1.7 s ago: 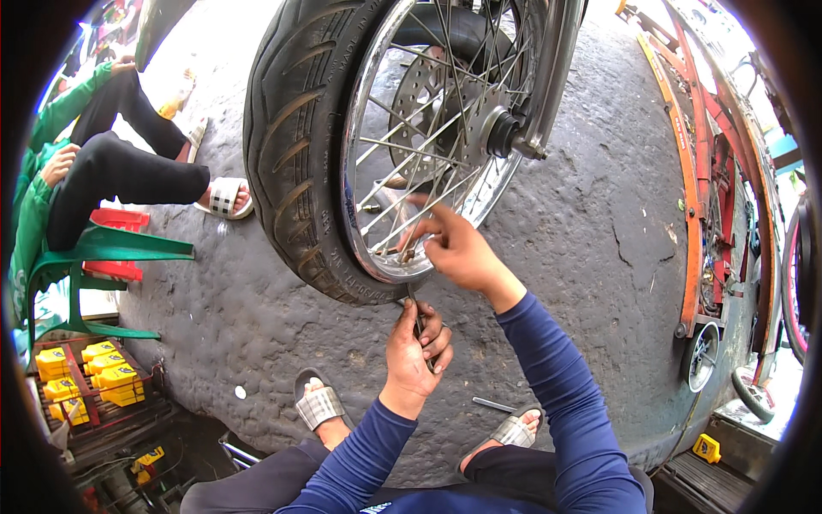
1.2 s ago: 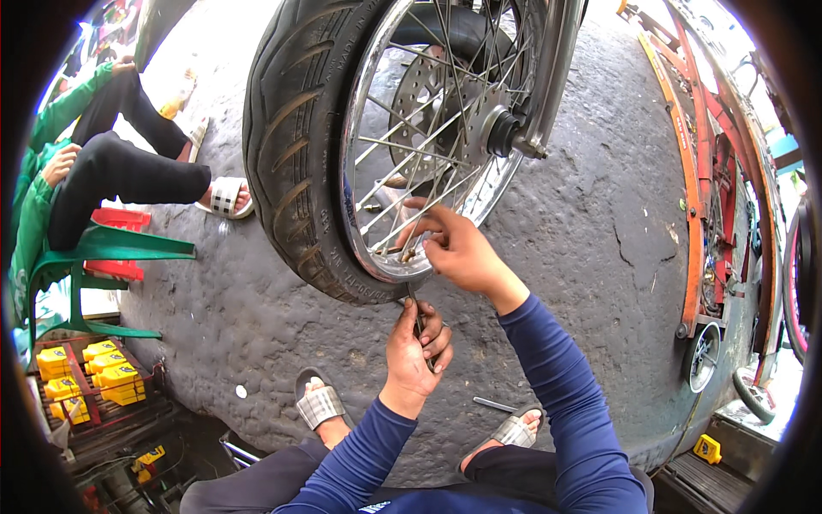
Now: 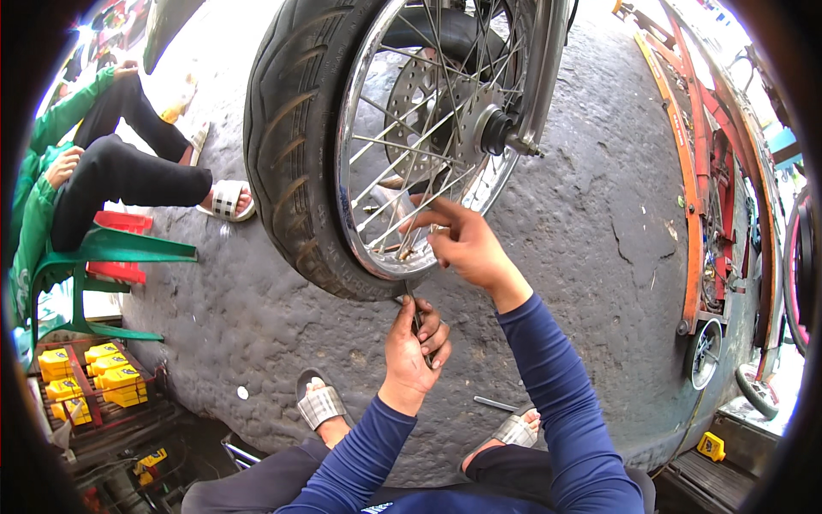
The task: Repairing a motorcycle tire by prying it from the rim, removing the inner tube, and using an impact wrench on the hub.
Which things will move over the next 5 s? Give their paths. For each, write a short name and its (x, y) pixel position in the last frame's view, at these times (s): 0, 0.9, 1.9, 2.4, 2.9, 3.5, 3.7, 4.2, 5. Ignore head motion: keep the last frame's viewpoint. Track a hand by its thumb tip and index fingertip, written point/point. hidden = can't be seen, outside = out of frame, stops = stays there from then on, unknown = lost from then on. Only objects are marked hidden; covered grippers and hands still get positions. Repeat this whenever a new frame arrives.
motorcycle front wheel with black tire: (388, 134) (388, 134) (400, 140) (550, 132) (531, 119) (524, 118) stops
black rubber inner tube: (446, 31) (446, 31) (446, 31) (508, 172) (528, 179) (510, 167) stops
small dark metal wrench: (417, 325) (417, 322) (494, 309) (539, 319) stops
left hand: (405, 298)/(427, 308) (405, 296)/(427, 307) (419, 317)/(395, 269) (523, 302)/(533, 263) (529, 276)/(545, 222) (487, 268)/(499, 255) (490, 259)/(496, 252) (490, 258)/(495, 252) (488, 266)/(499, 248)
right hand: (430, 247)/(411, 211) (417, 246)/(412, 233) (496, 330)/(507, 326) (569, 303)/(602, 269) (563, 271)/(577, 260) (509, 279)/(513, 262) (509, 273)/(511, 259) (505, 264)/(508, 253) (509, 272)/(511, 260)

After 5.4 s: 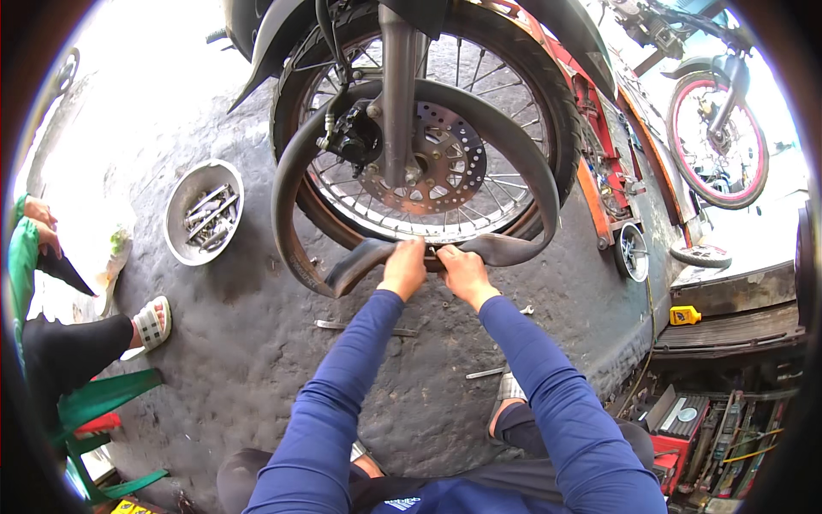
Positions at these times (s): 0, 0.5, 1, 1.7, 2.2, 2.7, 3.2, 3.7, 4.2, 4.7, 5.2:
black rubber inner tube: (415, 180) (418, 207) (405, 221) (410, 229) (406, 221) (400, 217) stops
left hand: (415, 265)/(417, 239) (368, 336)/(370, 308) (405, 322)/(399, 315) (358, 309)/(356, 308) (357, 303)/(352, 291) (400, 314)/(396, 263) (394, 311)/(393, 300) (391, 308)/(384, 297) (379, 297)/(381, 282) (374, 298)/(380, 273) (346, 318)/(346, 304)
right hand: (442, 267)/(440, 255) (477, 269)/(479, 281) (449, 309)/(445, 292) (453, 318)/(448, 306) (441, 305)/(443, 296) (415, 305)/(420, 293) (405, 307)/(411, 301) (415, 287)/(412, 284) (395, 302)/(398, 288) (378, 308)/(391, 285) (437, 284)/(443, 269)

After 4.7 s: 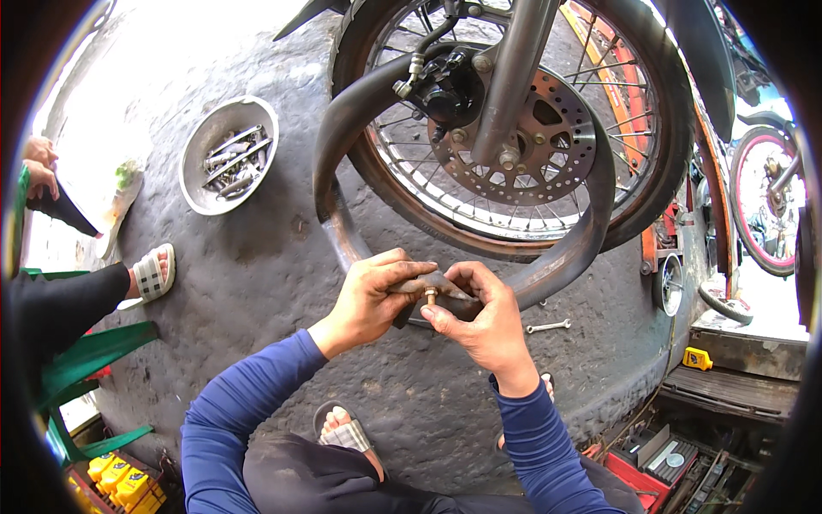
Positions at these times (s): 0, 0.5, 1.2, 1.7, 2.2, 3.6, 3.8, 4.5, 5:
black rubber inner tube: (462, 195) (458, 200) (446, 204) (430, 202) (387, 189) (393, 186) (395, 187) (393, 184) (402, 182)
left hand: (420, 294)/(433, 266) (375, 304)/(378, 288) (334, 311)/(334, 307) (341, 266)/(344, 228) (285, 257)/(295, 227) (292, 228)/(307, 213) (300, 232)/(311, 217) (295, 206)/(312, 213) (304, 206)/(322, 206)
right hand: (427, 311)/(445, 284) (498, 292)/(506, 274) (434, 307)/(428, 293) (404, 296)/(410, 291) (299, 254)/(316, 225) (317, 222)/(324, 219) (321, 227)/(330, 223) (327, 230)/(327, 219) (331, 221)/(333, 218)

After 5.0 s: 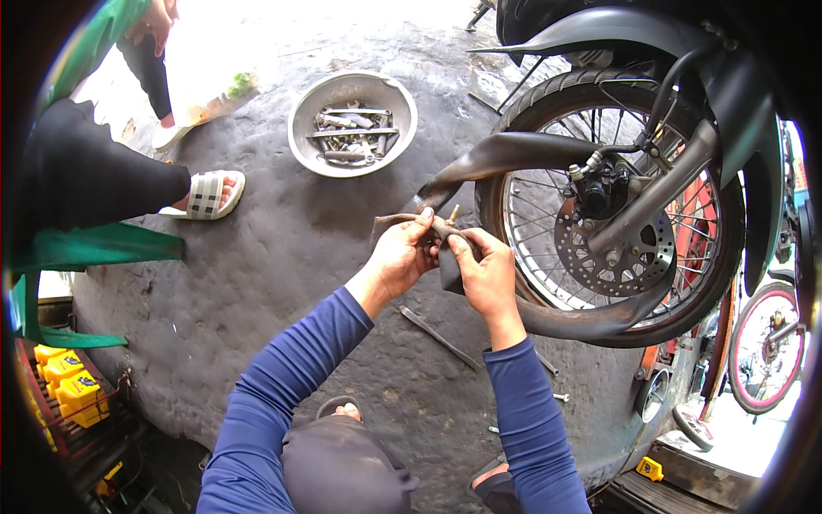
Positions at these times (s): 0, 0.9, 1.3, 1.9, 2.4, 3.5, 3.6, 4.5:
motorcycle front wheel with black tire: (610, 209) (610, 209) (610, 209) (610, 209) (610, 209) (576, 204) (595, 217) (623, 256)
black rubber inner tube: (527, 235) (538, 237) (549, 246) (582, 282) (619, 285) (613, 252) (630, 247) (653, 277)
left hand: (427, 211)/(443, 220) (451, 239)/(457, 226) (437, 243)/(453, 247) (426, 212)/(418, 199) (499, 173)/(505, 149) (602, 354)/(597, 317) (621, 362)/(616, 322) (577, 404)/(550, 345)
right hand: (454, 239)/(453, 236) (473, 215)/(454, 238) (473, 247)/(473, 267) (614, 345)/(635, 338) (680, 342)/(686, 343) (643, 286)/(649, 276) (656, 285)/(664, 271) (605, 340)/(586, 310)

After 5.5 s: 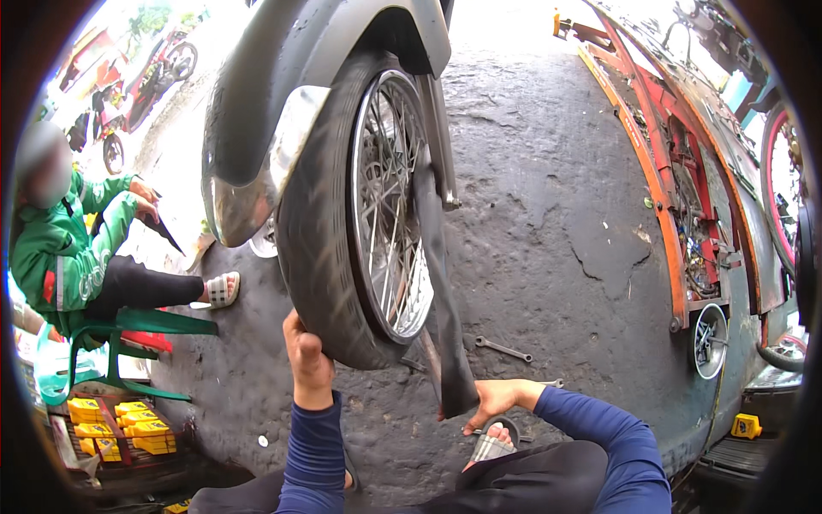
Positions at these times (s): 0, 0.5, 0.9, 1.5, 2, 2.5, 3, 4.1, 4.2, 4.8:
motorcycle front wheel with black tire: (360, 218) (353, 223) (342, 227) (338, 209) (343, 211) (365, 209) (367, 202) stops
black rubber inner tube: (443, 296) (477, 333) (533, 273) (486, 236) (465, 252) stops
steel socket: hidden hidden hidden hidden hidden hidden hidden (584, 411) (605, 409) (564, 404)
left hand: (317, 343)/(317, 290) (298, 360)/(313, 288) (300, 348)/(313, 308) (247, 301)/(283, 262) (247, 288)/(262, 239) (265, 278)/(286, 259) (199, 272)/(207, 246) (604, 412)/(599, 415) (620, 408)/(616, 411) (583, 410)/(576, 410)
right hand: (469, 436)/(445, 419) (513, 467)/(479, 460) (623, 391)/(616, 361) (530, 380)/(537, 353) (489, 373)/(501, 370) (360, 311)/(391, 319) (616, 420)/(624, 419) (679, 373)/(681, 371) (684, 374)/(686, 375) (665, 373)/(673, 364)

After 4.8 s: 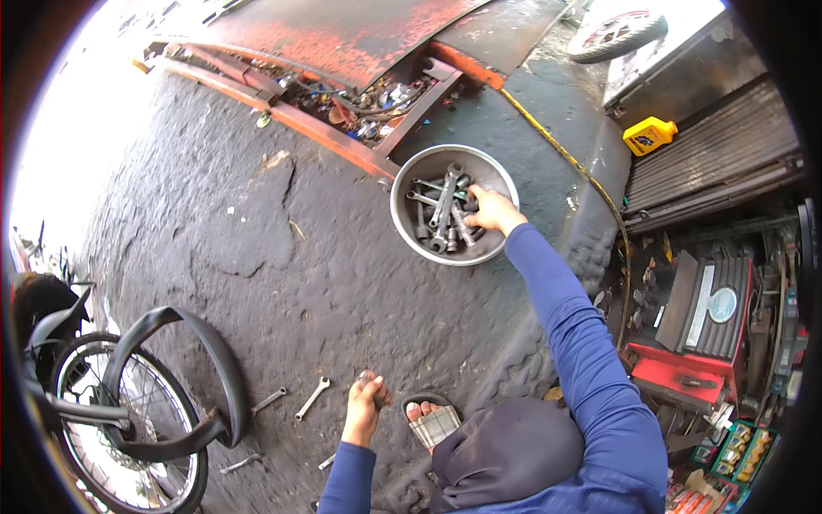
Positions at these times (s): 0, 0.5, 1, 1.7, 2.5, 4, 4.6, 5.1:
motorcycle front wheel with black tire: (128, 427) (128, 427) (128, 427) (128, 427) (128, 427) (128, 427) (131, 434) (130, 446)
cordless impact wrench: hidden hidden (793, 295) (789, 262) (643, 285) (160, 413) (160, 423) (162, 423)
steel socket: (370, 378) hidden hidden (332, 358) (339, 364) (142, 405) stops
left hand: (380, 378)/(375, 382) (333, 386)/(328, 401) (311, 355)/(305, 376) (351, 350)/(344, 367) (333, 364)/(341, 354) (165, 501)/(160, 506) (162, 497)/(150, 502) (154, 425)/(154, 407)
right hand: (467, 218)/(470, 196) (770, 294)/(767, 297) unknown

